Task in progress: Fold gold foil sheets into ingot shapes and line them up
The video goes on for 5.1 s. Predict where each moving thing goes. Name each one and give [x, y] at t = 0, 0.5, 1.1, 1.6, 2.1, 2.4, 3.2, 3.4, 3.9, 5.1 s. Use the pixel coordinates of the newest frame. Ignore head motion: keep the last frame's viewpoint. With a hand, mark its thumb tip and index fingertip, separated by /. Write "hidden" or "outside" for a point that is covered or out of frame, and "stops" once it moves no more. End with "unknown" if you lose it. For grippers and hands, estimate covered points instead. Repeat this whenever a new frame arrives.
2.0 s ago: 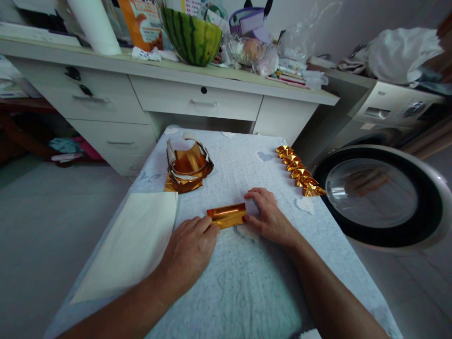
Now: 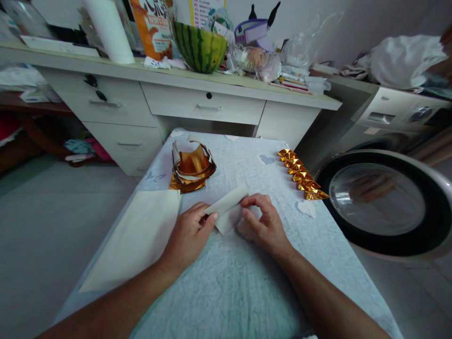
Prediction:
gold foil sheet with white backing: [227, 207] [229, 213] [230, 219] [232, 214] [236, 216] [236, 218] [235, 219] [232, 216] stops
left hand: [218, 213]/[219, 221] [214, 209]/[205, 200] [214, 224]/[221, 213] [220, 230]/[230, 219] [223, 236]/[237, 226] [224, 237]/[237, 224] [235, 247]/[238, 221] [228, 236]/[232, 228] [217, 222]/[221, 215] [216, 219]/[223, 207]
right hand: [243, 212]/[241, 206] [246, 206]/[252, 200] [251, 221]/[239, 210] [252, 217]/[241, 204] [253, 210]/[244, 205] [257, 214]/[246, 207] [250, 232]/[239, 226] [242, 228]/[240, 231] [237, 215]/[239, 223] [239, 215]/[240, 217]

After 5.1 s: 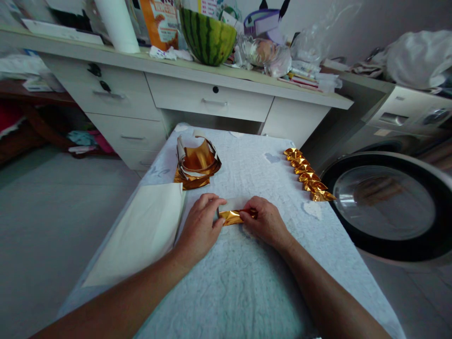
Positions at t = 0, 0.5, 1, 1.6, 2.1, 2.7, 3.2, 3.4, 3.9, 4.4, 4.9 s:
left hand: [220, 217]/[228, 205] [219, 215]/[217, 201] [219, 215]/[218, 200] [221, 216]/[223, 204] [220, 214]/[222, 204] [220, 213]/[222, 204] [220, 213]/[222, 204] [220, 213]/[222, 204] [226, 218]/[234, 220] [233, 237]/[239, 221] [231, 238]/[238, 223]
right hand: [243, 213]/[244, 215] [243, 213]/[245, 215] [243, 212]/[245, 215] [243, 212]/[245, 215] [242, 211]/[244, 214] [242, 210]/[244, 213] [242, 210]/[244, 213] [242, 210]/[243, 212] [242, 210]/[244, 213] [244, 209]/[246, 212] [249, 206]/[253, 211]

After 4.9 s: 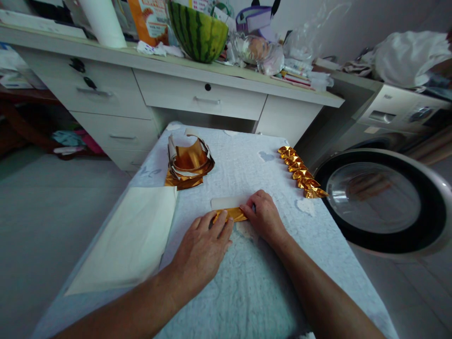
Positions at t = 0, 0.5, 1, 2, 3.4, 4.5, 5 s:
gold foil sheet with white backing: [229, 210] [227, 211] [226, 211] [230, 210] [230, 210] [225, 220] [226, 218]
left hand: [225, 238]/[231, 222] [226, 237]/[231, 220] [220, 239]/[219, 225] [218, 239]/[218, 226] [214, 217]/[221, 218] [217, 223]/[226, 220] [222, 228]/[226, 229]
right hand: [244, 205]/[247, 210] [238, 213]/[232, 216] [231, 214]/[234, 214] [247, 215]/[251, 204] [247, 212]/[241, 212] [237, 231]/[232, 232] [237, 229]/[234, 229]

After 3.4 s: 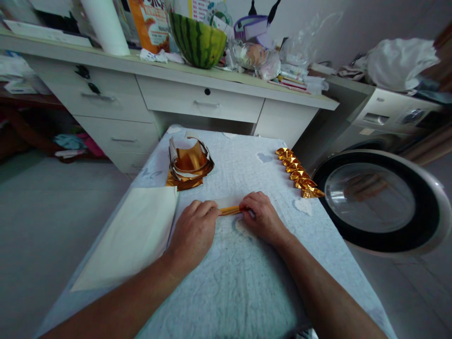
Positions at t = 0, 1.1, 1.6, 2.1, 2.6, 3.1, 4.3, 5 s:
gold foil sheet with white backing: [229, 210] [224, 219] [225, 218] stops
left hand: [213, 217]/[221, 217] [216, 223]/[225, 219] [222, 228]/[225, 228] [226, 229]/[227, 230] [227, 228]/[226, 232] [224, 224]/[225, 231] [223, 225]/[223, 231] [225, 224]/[233, 222]
right hand: [246, 211]/[240, 212] [236, 231]/[231, 231] [236, 228]/[233, 228] [237, 229]/[238, 229] [238, 226]/[238, 228] [235, 224]/[238, 227] [234, 222]/[237, 225] [234, 222]/[238, 219]

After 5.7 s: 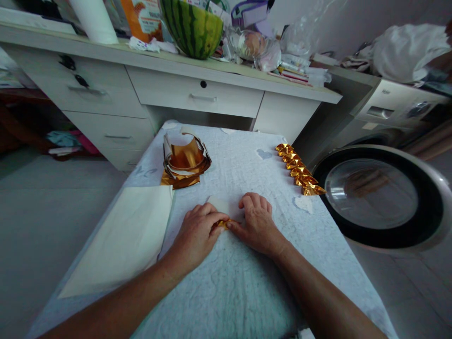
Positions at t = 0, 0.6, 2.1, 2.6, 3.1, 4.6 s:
gold foil sheet with white backing: [225, 217] [227, 218] [224, 214] [226, 207] [232, 208] [231, 214]
left hand: [224, 224]/[231, 221] [220, 227]/[230, 221] [210, 212]/[210, 201] [215, 211]/[210, 204] [211, 223]/[226, 212] [227, 234]/[228, 239]
right hand: [229, 221]/[239, 209] [244, 222]/[242, 190] [234, 223]/[237, 204] [237, 208]/[244, 190] [242, 203]/[250, 194] [241, 208]/[236, 210]

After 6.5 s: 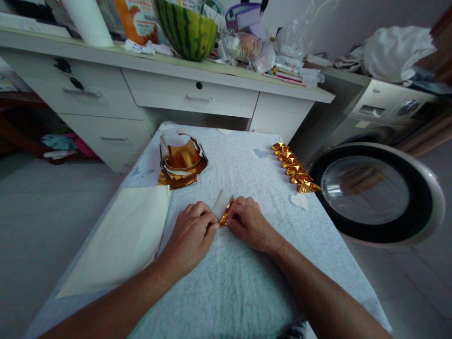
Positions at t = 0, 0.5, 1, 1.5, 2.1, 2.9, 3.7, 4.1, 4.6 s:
left hand: [215, 224]/[217, 229] [215, 225]/[214, 229] [213, 224]/[214, 229] [215, 225]/[224, 219] [218, 220]/[224, 220] [214, 226]/[224, 220] [214, 226]/[224, 220] [219, 223]/[225, 221] [219, 222]/[222, 211]
right hand: [229, 219]/[230, 225] [229, 220]/[229, 223] [228, 219]/[230, 223] [227, 218]/[230, 221] [227, 219]/[228, 220] [225, 221]/[227, 207] [240, 220]/[226, 192] [239, 201]/[238, 202] [233, 207]/[234, 207]

